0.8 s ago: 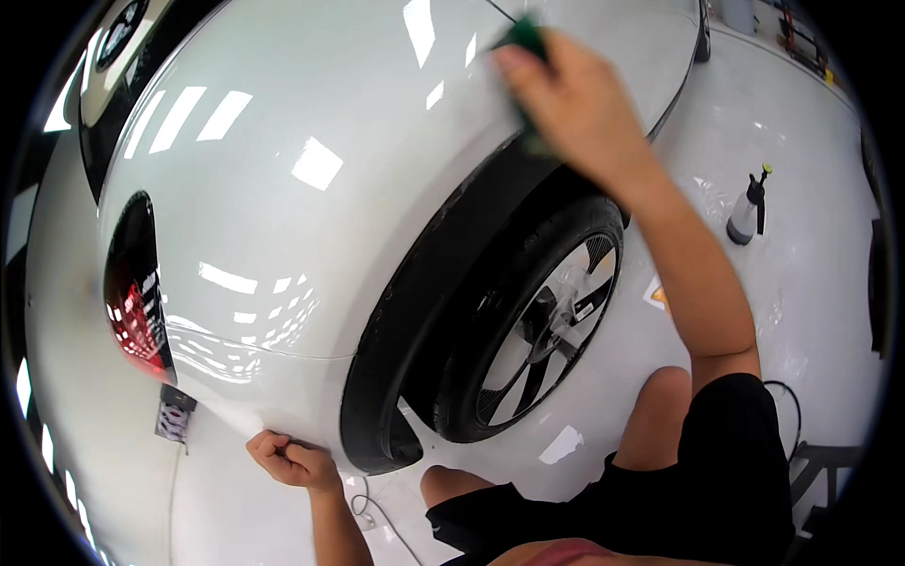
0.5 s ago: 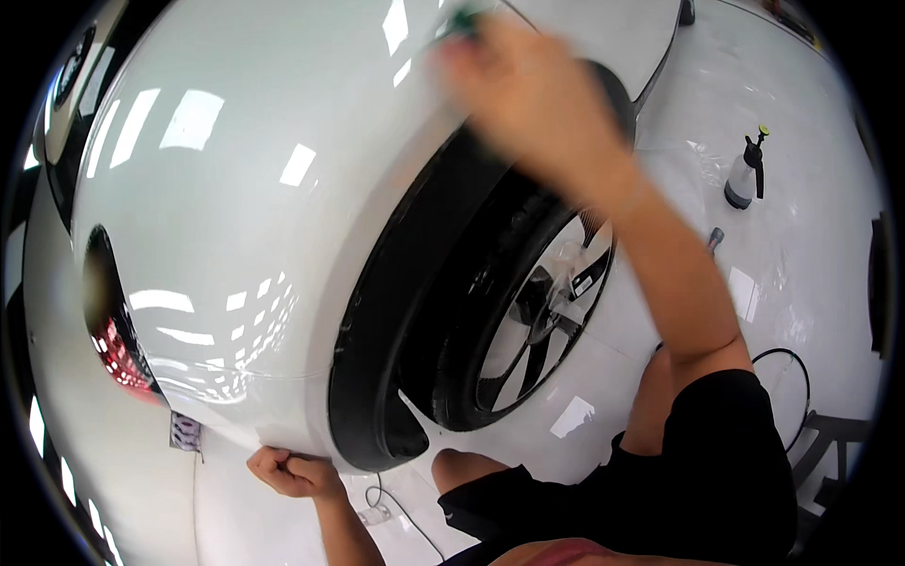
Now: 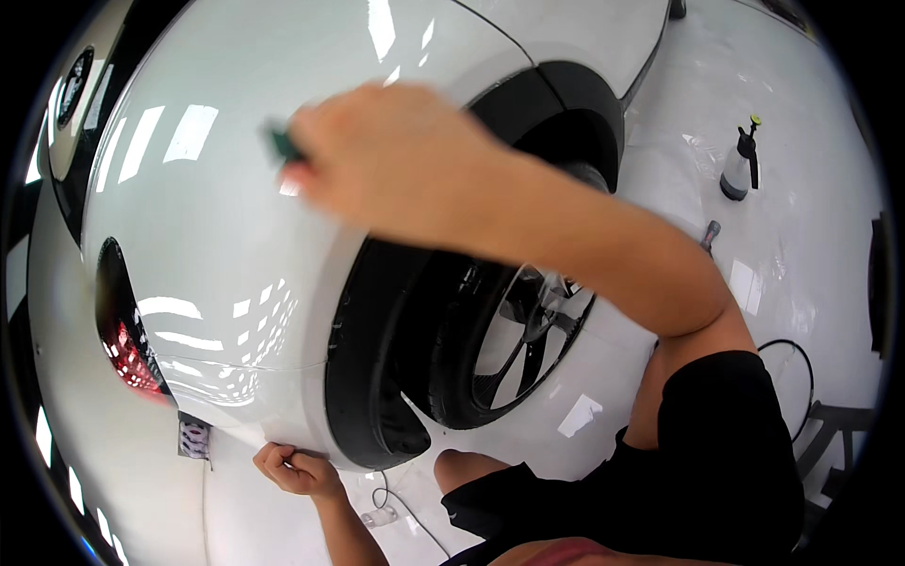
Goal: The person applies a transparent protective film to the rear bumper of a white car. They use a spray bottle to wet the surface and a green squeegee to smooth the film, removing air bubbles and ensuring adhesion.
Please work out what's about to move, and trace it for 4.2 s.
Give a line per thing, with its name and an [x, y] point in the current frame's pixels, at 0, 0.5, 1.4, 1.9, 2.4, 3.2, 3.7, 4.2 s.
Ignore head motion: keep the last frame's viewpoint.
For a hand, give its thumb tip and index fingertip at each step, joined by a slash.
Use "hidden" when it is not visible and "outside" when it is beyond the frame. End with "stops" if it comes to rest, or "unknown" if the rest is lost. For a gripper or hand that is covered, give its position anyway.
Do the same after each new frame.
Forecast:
green squeegee: [287, 144] [313, 153] [623, 67] [632, 72] [609, 132] [370, 446] [517, 456] [527, 432]
transparent protective film: [252, 399] [254, 397] [253, 394] [258, 391] [257, 393] [263, 401] [281, 376] [274, 360]
left hand: [289, 456]/[289, 450] [296, 454]/[295, 449] [299, 449]/[300, 446] [297, 448]/[296, 444] [302, 446]/[301, 438] [301, 436]/[304, 430] [292, 379]/[242, 347] [294, 389]/[267, 357]
right hand: [305, 176]/[341, 157] [314, 165]/[348, 138] [610, 34]/[625, 46] [616, 31]/[613, 50] [556, 72]/[559, 78] [399, 448]/[371, 438] [522, 461]/[501, 447] [543, 438]/[521, 419]

